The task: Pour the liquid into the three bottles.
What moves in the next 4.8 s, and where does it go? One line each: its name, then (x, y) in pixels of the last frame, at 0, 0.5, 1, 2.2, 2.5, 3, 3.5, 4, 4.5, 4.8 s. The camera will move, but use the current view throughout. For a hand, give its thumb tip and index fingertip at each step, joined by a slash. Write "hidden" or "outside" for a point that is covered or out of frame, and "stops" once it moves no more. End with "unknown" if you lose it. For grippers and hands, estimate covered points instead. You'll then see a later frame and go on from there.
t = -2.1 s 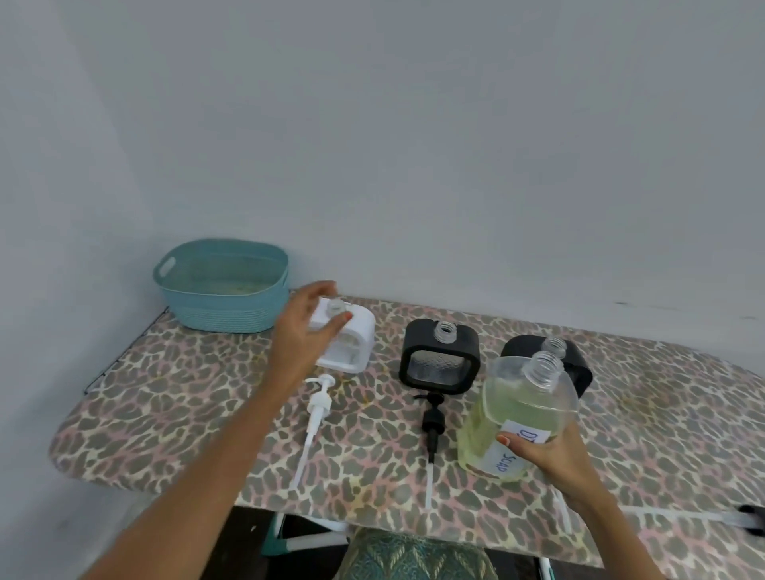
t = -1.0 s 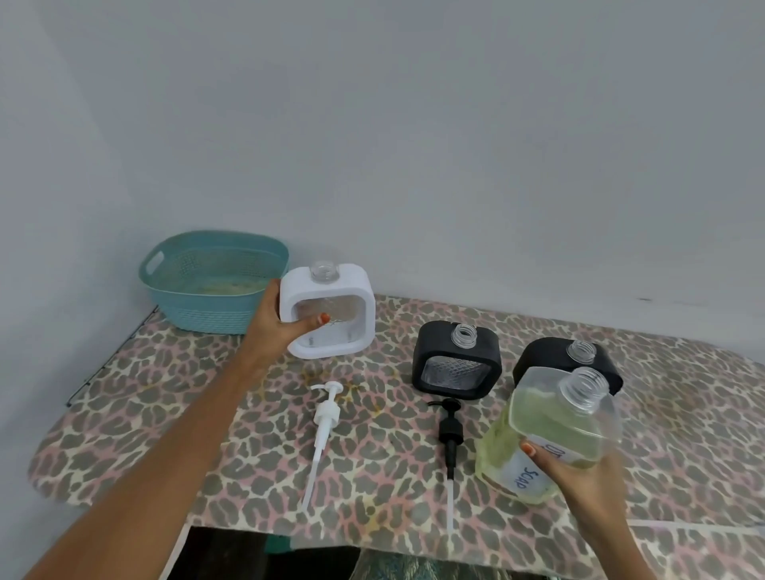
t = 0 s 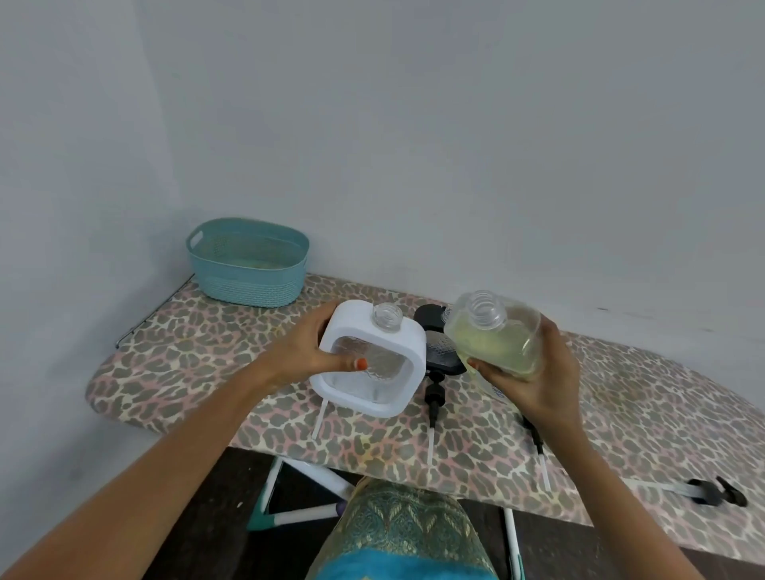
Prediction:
white square dispenser bottle: (369, 359) (369, 394) (375, 399) (382, 393) stops
clear dish soap bottle: (498, 341) (477, 343) (475, 350) (485, 345) (487, 345) (488, 342) (489, 340) (491, 339) (495, 336) (498, 333)
left hand: (378, 375)/(369, 313) (377, 383)/(384, 347) (384, 389)/(390, 351) (390, 383)/(392, 353) stops
right hand: (475, 359)/(509, 310) (457, 360)/(484, 308) (454, 361)/(475, 314) (461, 356)/(473, 309) (460, 356)/(474, 309) (465, 353)/(476, 306) (469, 352)/(475, 305) (471, 352)/(477, 304) (479, 359)/(480, 303) (480, 359)/(482, 302)

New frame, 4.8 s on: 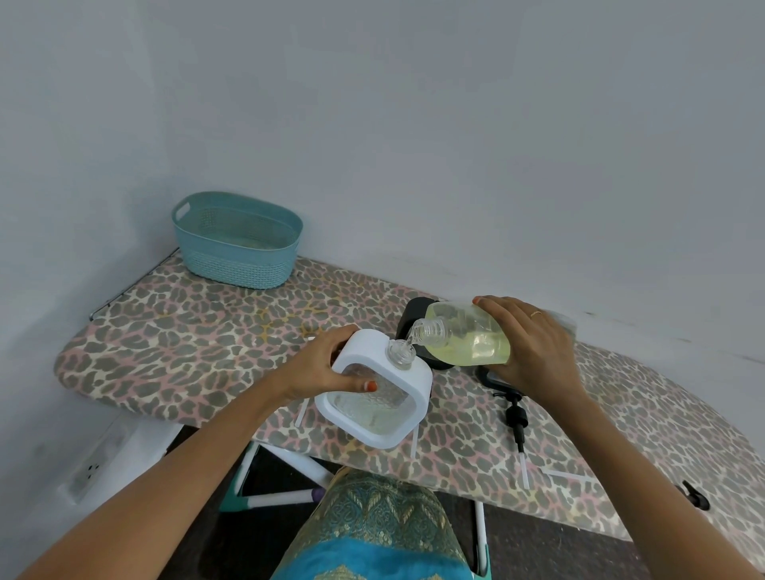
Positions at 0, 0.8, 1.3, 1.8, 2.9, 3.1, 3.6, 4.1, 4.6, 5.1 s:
clear dish soap bottle: (493, 331) (495, 333) (495, 330) (498, 332) (500, 330) (500, 330) (503, 328) stops
right hand: (471, 356)/(479, 299) (477, 351)/(484, 297) (477, 349)/(485, 294) (479, 347)/(485, 293) (480, 344)/(488, 294) (483, 344)/(490, 292) (486, 341)/(490, 290) stops

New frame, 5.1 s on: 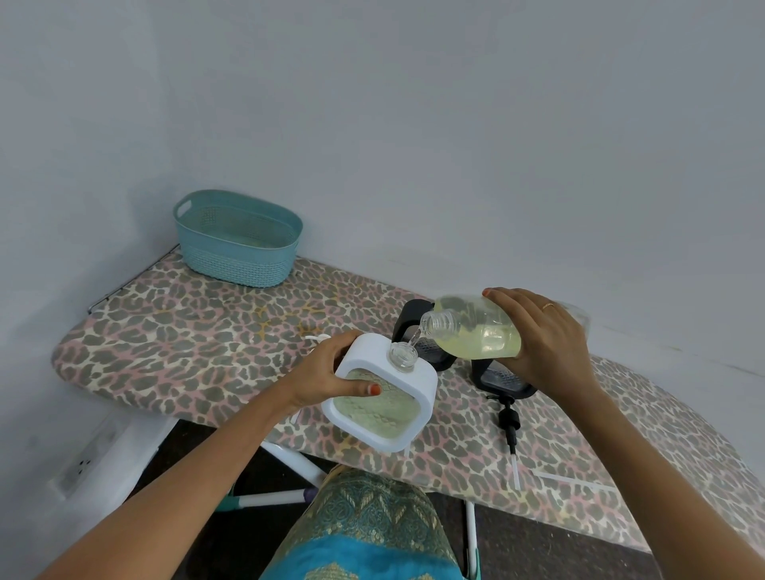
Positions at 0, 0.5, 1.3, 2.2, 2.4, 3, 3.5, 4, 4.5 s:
white square dispenser bottle: (380, 392) (380, 391) (381, 392) (382, 393) (384, 394) (388, 381) (387, 339) (369, 295) (347, 296)
clear dish soap bottle: (502, 328) (502, 328) (502, 327) (500, 332) (496, 337) (485, 340) (501, 378) (506, 397) (509, 398)
left hand: (387, 385)/(385, 345) (387, 384)/(385, 345) (387, 384)/(387, 344) (388, 385)/(388, 346) (389, 384)/(389, 344) (389, 376)/(387, 337) (385, 335)/(375, 303) (371, 299)/(358, 268) (340, 305)/(337, 273)
right hand: (480, 342)/(491, 290) (479, 343)/(491, 290) (481, 343)/(490, 291) (483, 346)/(487, 295) (477, 352)/(483, 300) (462, 357)/(488, 308) (476, 377)/(518, 351) (475, 393)/(513, 375) (483, 399)/(510, 380)

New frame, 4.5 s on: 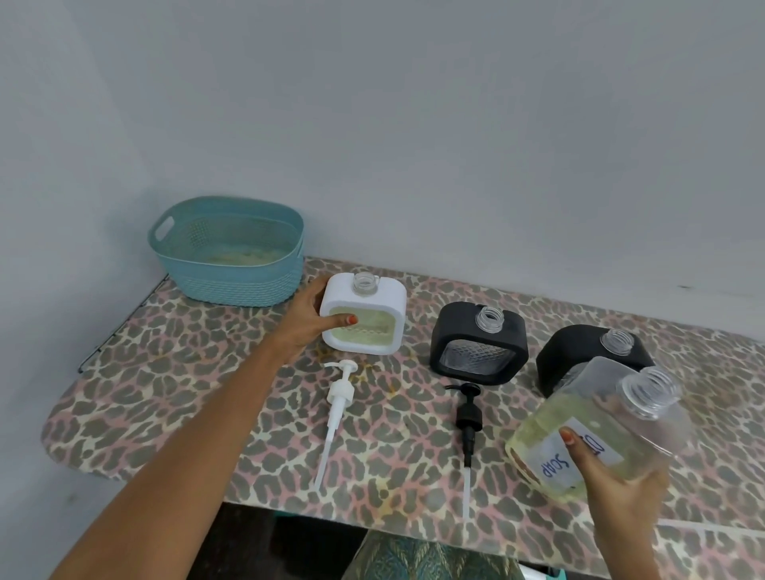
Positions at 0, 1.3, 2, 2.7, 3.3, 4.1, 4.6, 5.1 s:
black square dispenser bottle: (479, 343) (479, 343) (479, 345) (485, 315) (440, 402) (439, 482) (431, 479) (433, 467)
clear dish soap bottle: (599, 431) (593, 433) (600, 435) (593, 430) (594, 441) (582, 400) stops
left hand: (358, 321)/(350, 282) (446, 333)/(442, 277) (476, 352)/(455, 308) (480, 319)/(452, 276) (436, 401)/(422, 341) (449, 489)/(436, 394) (438, 475)/(434, 405) (435, 455)/(430, 406)
right hand: (562, 437)/(596, 399) (550, 429)/(617, 407) (565, 444)/(627, 402) (551, 427)/(614, 400) (557, 445)/(603, 404) (558, 434)/(582, 347) (542, 431)/(560, 352) (542, 424)/(557, 348)

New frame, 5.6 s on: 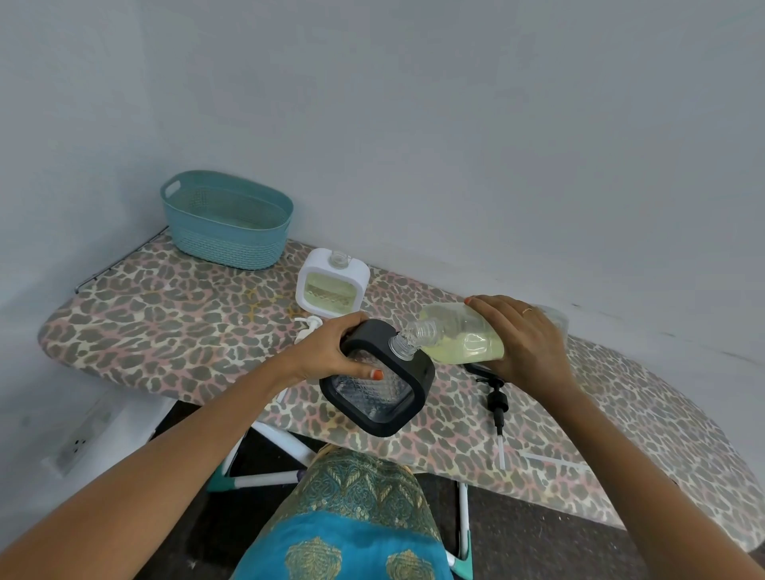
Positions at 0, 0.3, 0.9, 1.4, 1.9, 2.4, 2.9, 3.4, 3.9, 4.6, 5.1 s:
clear dish soap bottle: (483, 334) (486, 332) (491, 328) (495, 326) (499, 324) (500, 323) (503, 322) (507, 321) (511, 320) stops
right hand: (461, 351)/(470, 298) (462, 350)/(472, 297) (472, 350)/(477, 293) (480, 348)/(480, 290) (488, 345)/(483, 290) (486, 341)/(484, 289) (488, 340)/(486, 287) (491, 339)/(490, 286) (492, 337)/(493, 284) stops

